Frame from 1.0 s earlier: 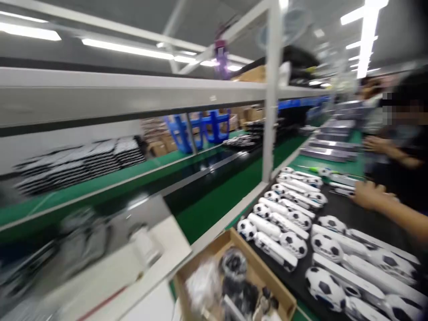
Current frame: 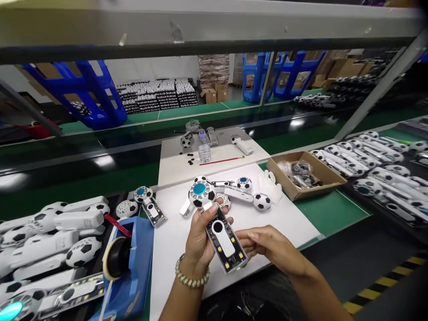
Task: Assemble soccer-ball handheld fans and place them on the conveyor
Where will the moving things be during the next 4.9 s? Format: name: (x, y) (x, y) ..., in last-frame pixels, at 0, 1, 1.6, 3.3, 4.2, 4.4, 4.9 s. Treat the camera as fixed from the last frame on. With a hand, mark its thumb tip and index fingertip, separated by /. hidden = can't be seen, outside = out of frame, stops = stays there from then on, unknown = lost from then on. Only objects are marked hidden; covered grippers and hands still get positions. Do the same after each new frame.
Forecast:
soccer-ball handheld fan: (218, 227) (225, 199) (225, 198) (105, 234) hidden hidden hidden
soccer-ball handheld fan: (187, 206) (187, 206) (187, 206) (187, 206) (187, 206) (196, 191) (210, 189)
soccer-ball handheld fan: (249, 198) (249, 198) (249, 198) (249, 198) (249, 198) (247, 195) (268, 207)
left hand: (217, 206)/(219, 198) (228, 182)/(226, 182) (228, 182)/(225, 181) (124, 220)/(75, 217) (177, 209)/(167, 202) (201, 198)/(191, 192) (210, 182)/(218, 188)
right hand: (248, 233)/(227, 235) (233, 228)/(227, 218) (234, 242)/(225, 215) (223, 233)/(216, 225) (251, 203)/(245, 190) (261, 197)/(248, 191) (270, 203)/(283, 187)

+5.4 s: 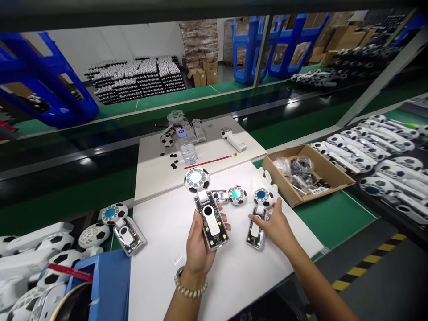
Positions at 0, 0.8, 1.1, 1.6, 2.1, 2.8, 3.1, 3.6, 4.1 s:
soccer-ball handheld fan: (207, 210) (211, 211) (213, 211) (212, 217) (212, 223) (211, 218) stops
soccer-ball handheld fan: (259, 218) (246, 206) (245, 203) (242, 203) (243, 212) (233, 211) (238, 206) (256, 134) (256, 136)
left hand: (200, 211)/(212, 207) (203, 213)/(219, 207) (205, 213)/(221, 207) (206, 227)/(211, 209) (222, 244)/(222, 216) (224, 217)/(210, 208) (230, 223)/(212, 207) (222, 222)/(205, 212) (218, 220)/(202, 213)
right hand: (251, 213)/(276, 194) (236, 203)/(234, 200) (241, 198)/(235, 198) (250, 208)/(235, 201) (253, 234)/(235, 219) (233, 231)/(228, 216) (236, 230)/(232, 215) (250, 136)/(251, 135) (257, 131)/(258, 132)

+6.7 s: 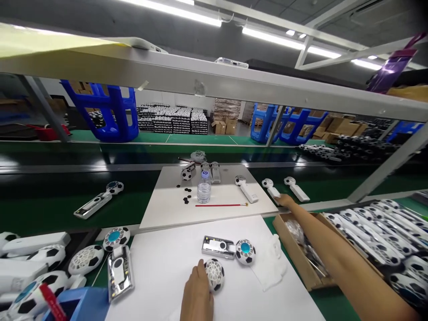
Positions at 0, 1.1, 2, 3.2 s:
soccer-ball handheld fan: (210, 284) (205, 280) (212, 280) (218, 266)
soccer-ball handheld fan: (229, 249) (270, 262) (240, 278) (243, 261)
left hand: (202, 291)/(205, 262) (193, 252)/(211, 250) (202, 256)/(217, 251) (232, 277)/(223, 265)

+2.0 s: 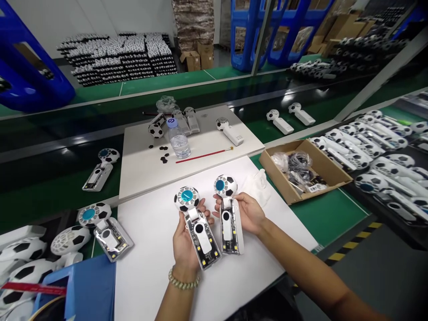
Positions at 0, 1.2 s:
soccer-ball handheld fan: (197, 227) (201, 216)
soccer-ball handheld fan: (227, 214) (228, 202)
left hand: (185, 211)/(200, 202) (216, 220)/(208, 212)
right hand: (232, 196)/(218, 195) (217, 223)/(216, 213)

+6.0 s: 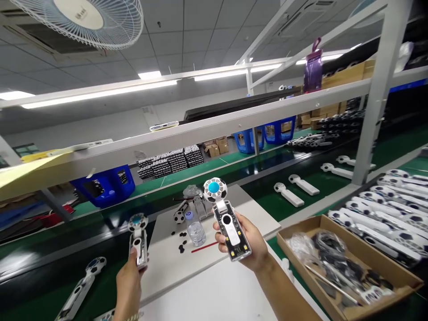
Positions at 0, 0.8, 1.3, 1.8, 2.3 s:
soccer-ball handheld fan: (227, 220) (220, 234) (213, 236) stops
left hand: (136, 249)/(142, 255) (136, 255)/(148, 254) (126, 262)/(139, 261) stops
right hand: (231, 211)/(217, 215) (229, 254)/(213, 227) (213, 246)/(201, 236) (213, 242)/(206, 233) (214, 254)/(204, 234)

